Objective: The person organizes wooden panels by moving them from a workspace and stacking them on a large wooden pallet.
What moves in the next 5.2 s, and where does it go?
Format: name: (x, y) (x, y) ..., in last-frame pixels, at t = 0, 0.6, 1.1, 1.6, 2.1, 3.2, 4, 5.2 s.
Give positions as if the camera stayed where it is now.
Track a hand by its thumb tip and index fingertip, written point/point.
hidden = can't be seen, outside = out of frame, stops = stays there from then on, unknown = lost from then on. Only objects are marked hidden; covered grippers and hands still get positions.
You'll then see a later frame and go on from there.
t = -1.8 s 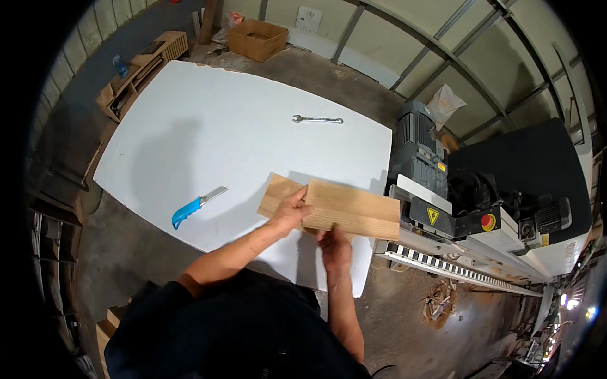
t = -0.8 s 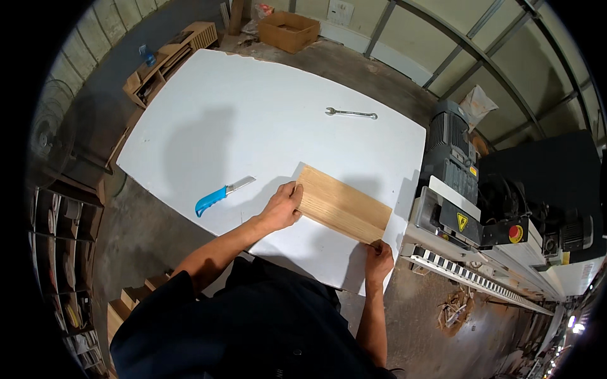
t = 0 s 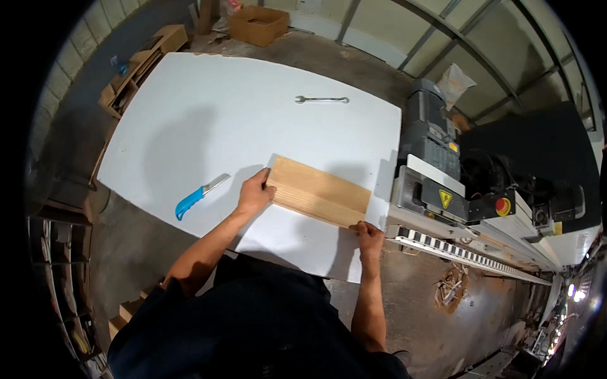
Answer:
stack of wooden panels: (318, 193) (315, 197) (314, 197) (315, 196) (281, 185) (318, 198) stops
light wooden panel: (319, 191) (316, 195) (315, 195) (315, 194) (281, 183) hidden hidden hidden
light wooden panel: hidden hidden (450, 218) (423, 191) (355, 195) (319, 196) stops
left hand: (275, 187)/(274, 175) (271, 194)/(272, 181) (267, 191)/(262, 180) (271, 187)/(266, 171) (311, 194)/(312, 174) (272, 208)/(274, 178) (272, 190)/(271, 172) (268, 189)/(268, 180)
right hand: (361, 222)/(357, 223) (359, 224)/(358, 222) (386, 212)/(381, 212) (414, 198)/(399, 198) (328, 212)/(325, 207) (354, 233)/(369, 218) (362, 221)/(361, 222) (389, 214)/(384, 215)

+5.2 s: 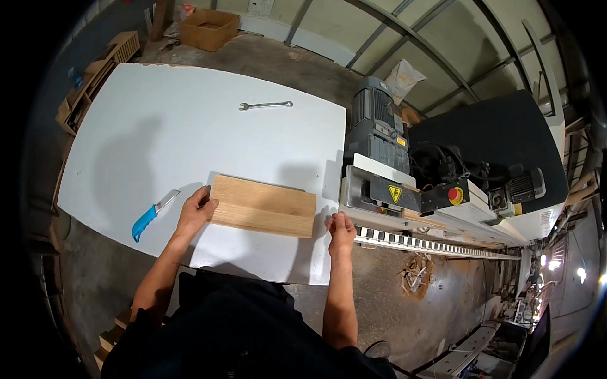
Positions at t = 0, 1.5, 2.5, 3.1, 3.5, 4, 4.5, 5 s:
stack of wooden panels: (263, 208) (263, 214) (265, 196) (263, 202) (265, 202) (217, 222) (106, 302) (81, 325)
left hand: (216, 202)/(215, 192) (242, 202)/(241, 184) (222, 205)/(216, 183) (220, 210)/(206, 178) (219, 208)/(209, 179) (182, 253)/(157, 230) (121, 334)/(108, 331) (99, 349)/(98, 349)
right hand: (339, 214)/(334, 215) (267, 236)/(261, 236) (306, 224)/(318, 206) (309, 226)/(316, 214) (313, 226)/(315, 218) (282, 213)/(287, 207) (110, 256)/(108, 246) (61, 286)/(60, 281)

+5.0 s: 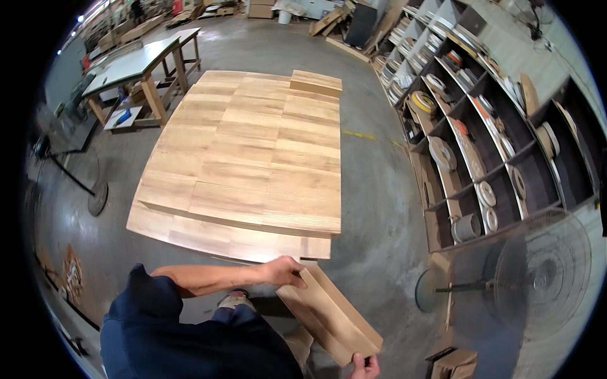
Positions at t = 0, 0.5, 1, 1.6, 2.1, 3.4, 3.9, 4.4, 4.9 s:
stack of wooden panels: (329, 315) (364, 241) (350, 160) (313, 115) (312, 112) stops
left hand: (303, 286)/(311, 276) (330, 230)/(327, 225) (322, 155)/(317, 159) (291, 105)/(287, 108) (291, 102)/(286, 105) (322, 119)/(323, 123) (308, 116)/(305, 120) (302, 115)/(300, 117) (328, 119)/(322, 123)
right hand: (360, 354)/(368, 349) (402, 256)/(401, 248) (383, 165)/(380, 162) (341, 118)/(339, 120) (339, 115)/(338, 118) (321, 90)/(319, 95) (318, 86)/(317, 91) (313, 86)/(312, 91) (345, 90)/(339, 101)

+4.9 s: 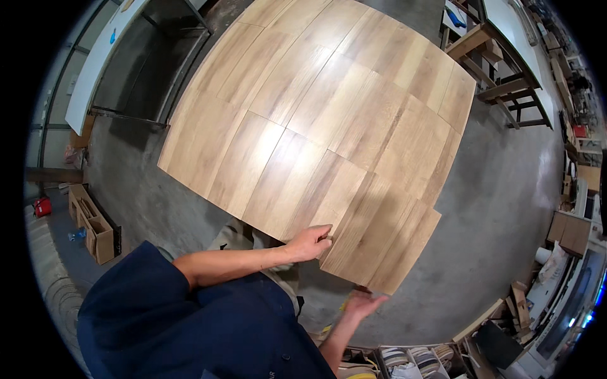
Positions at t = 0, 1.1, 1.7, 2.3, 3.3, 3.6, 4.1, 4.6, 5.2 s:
stack of wooden panels: (358, 230) (376, 228) (379, 228) (385, 206) hidden hidden hidden hidden hidden
left hand: (328, 242)/(330, 231) (216, 212)/(223, 205) (221, 219)/(226, 213) (181, 188)/(186, 184) (126, 49)/(124, 45) (132, 39)/(127, 39) (139, 10)/(133, 11) (134, 19)/(126, 18) (141, 10)/(134, 12)
right hand: (388, 296)/(378, 281) (385, 277)/(381, 259) (384, 275)/(380, 257) (287, 243)/(290, 242) (184, 73)/(188, 74) (201, 26)/(206, 29) (195, 1)/(201, 4) outside outside

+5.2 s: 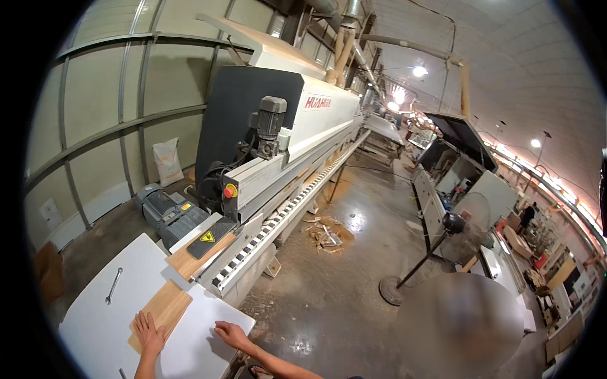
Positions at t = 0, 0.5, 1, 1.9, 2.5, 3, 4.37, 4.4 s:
second stack of wooden panels: (159, 316) (156, 329) (156, 329) (163, 322) (165, 326) (167, 330) stops
light wooden panel: (197, 252) (199, 251) (176, 283) (160, 320) (162, 325) (164, 329) hidden hidden
left hand: (162, 330)/(147, 315) (176, 270)/(174, 278) (162, 310)/(164, 312) (148, 345)/(147, 349) (166, 362)/(143, 346) (170, 366)/(146, 351) (153, 356)/(146, 357) (154, 356)/(149, 358)
right hand: (216, 330)/(217, 325) (224, 326)/(222, 322) (228, 318)/(226, 315) (187, 299)/(188, 298) (202, 316)/(189, 299) (201, 315)/(196, 297) (207, 309)/(211, 315) (207, 305)/(210, 311)

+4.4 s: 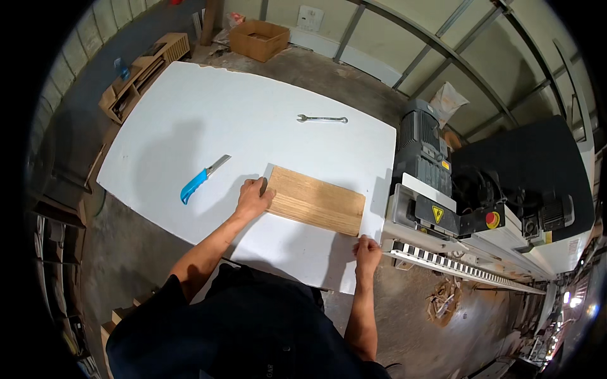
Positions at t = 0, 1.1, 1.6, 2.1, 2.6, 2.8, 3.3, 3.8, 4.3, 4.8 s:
light wooden panel: hidden hidden hidden hidden (446, 217) (446, 217) (398, 208) (298, 195) (294, 195) hidden
left hand: (272, 192)/(265, 184) (275, 190)/(275, 191) (272, 191)/(271, 188) (272, 192)/(273, 191) (273, 191)/(273, 192) (273, 190)/(272, 191) (295, 205)/(290, 188) (285, 191)/(280, 182) (286, 194)/(280, 180) (270, 201)/(256, 168)
right hand: (362, 235)/(356, 239) (364, 206)/(358, 212) (360, 214)/(357, 214) (355, 219)/(355, 216) (398, 220)/(386, 219) (409, 220)/(391, 216) (379, 215)/(373, 216) (361, 222)/(367, 221) (355, 220)/(360, 216) (348, 228)/(362, 211)

